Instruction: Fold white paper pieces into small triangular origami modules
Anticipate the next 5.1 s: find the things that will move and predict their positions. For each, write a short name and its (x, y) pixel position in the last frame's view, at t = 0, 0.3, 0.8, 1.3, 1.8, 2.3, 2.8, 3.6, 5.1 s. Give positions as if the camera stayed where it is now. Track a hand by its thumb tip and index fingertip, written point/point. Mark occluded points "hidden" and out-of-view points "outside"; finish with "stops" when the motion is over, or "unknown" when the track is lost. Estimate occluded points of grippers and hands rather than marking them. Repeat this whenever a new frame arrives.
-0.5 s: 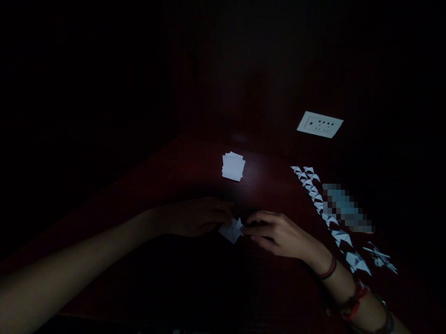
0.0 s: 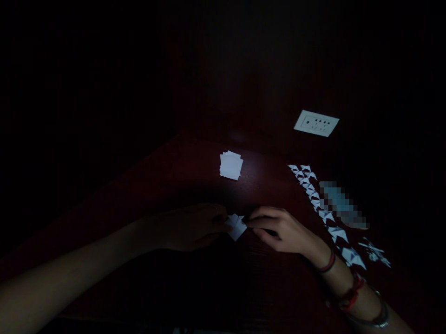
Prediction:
left hand: (217, 235)/(234, 232) (219, 242)/(236, 237) (221, 243)/(238, 237) (222, 240)/(238, 233) (225, 239)/(239, 232) (227, 239)/(243, 232) (228, 239)/(244, 231) (231, 233)/(245, 225) (228, 234)/(246, 229)
right hand: (257, 232)/(246, 230) (248, 239)/(244, 232) (249, 237)/(246, 234) (250, 233)/(245, 234) (251, 227)/(250, 233) (252, 226)/(250, 230) (254, 225)/(250, 229) (252, 220)/(250, 224) (252, 219)/(250, 222)

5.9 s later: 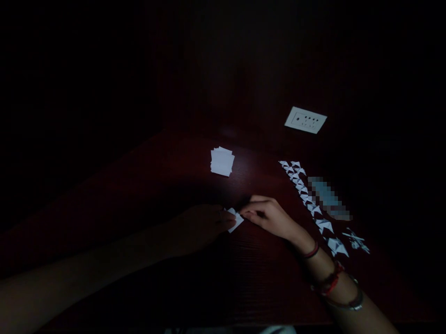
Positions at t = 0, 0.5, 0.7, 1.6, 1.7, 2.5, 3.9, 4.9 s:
right hand: (246, 215)/(239, 216) (249, 221)/(235, 219) (249, 221)/(234, 219) (243, 223)/(242, 221) (243, 222)/(242, 221) (247, 222)/(242, 226) (247, 227)/(241, 229) (250, 227)/(241, 229)

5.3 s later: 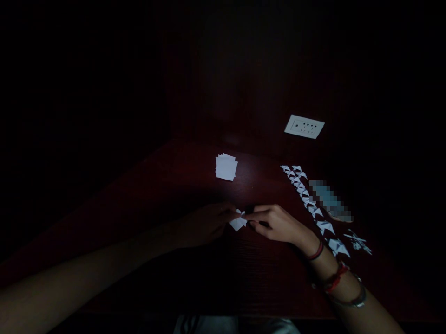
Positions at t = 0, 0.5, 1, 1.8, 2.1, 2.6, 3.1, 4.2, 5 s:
left hand: (224, 224)/(243, 216) (226, 225)/(243, 220) (229, 224)/(240, 220) (230, 221)/(232, 223) (231, 222)/(235, 221) (230, 206)/(236, 202) (231, 227)/(240, 222) (223, 231)/(236, 230) (228, 235)/(243, 231)
right hand: (255, 225)/(243, 221) (252, 231)/(242, 227) (257, 228)/(250, 230) (247, 227)/(242, 224) (247, 230)/(243, 222) (245, 218)/(249, 224) (253, 219)/(248, 213) (254, 228)/(245, 221) (248, 225)/(245, 230)

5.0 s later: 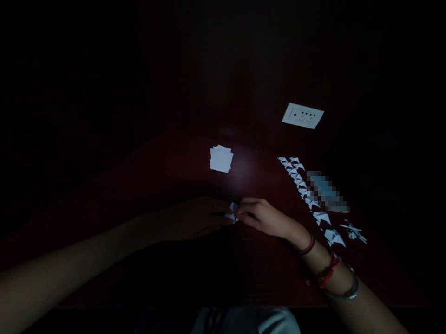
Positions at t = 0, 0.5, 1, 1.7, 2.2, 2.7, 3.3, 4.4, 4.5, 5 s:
left hand: (219, 227)/(236, 223) (221, 226)/(237, 224) (217, 221)/(235, 223) (214, 223)/(235, 222) (215, 223)/(235, 223) (215, 222)/(234, 223) (217, 220)/(233, 219) (214, 215)/(236, 215) (214, 216)/(236, 215) (217, 218)/(235, 217)
right hand: (241, 217)/(238, 222) (241, 214)/(237, 219) (242, 216)/(238, 217) (249, 221)/(236, 223) (251, 222)/(238, 225) (253, 222)/(239, 223) (253, 219)/(240, 218) (247, 219)/(240, 218) stops

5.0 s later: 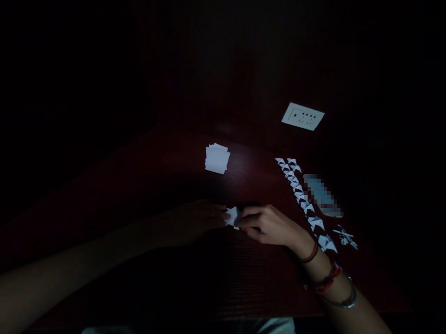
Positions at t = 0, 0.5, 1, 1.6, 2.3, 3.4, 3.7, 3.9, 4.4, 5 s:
left hand: (211, 227)/(230, 226) (208, 227)/(231, 224) (209, 225)/(230, 224) (212, 224)/(234, 225) (217, 219)/(238, 220) (217, 219)/(238, 219) (218, 221)/(238, 219) (215, 220)/(240, 220) (214, 221)/(238, 221) (209, 217)/(232, 219)
right hand: (245, 229)/(236, 231) (246, 228)/(232, 226) (250, 224)/(238, 224) (249, 224)/(238, 219) (244, 212)/(242, 214) (242, 211)/(240, 214) (242, 210)/(241, 214) (242, 210)/(241, 213) (247, 211)/(244, 211) (251, 219)/(237, 216)

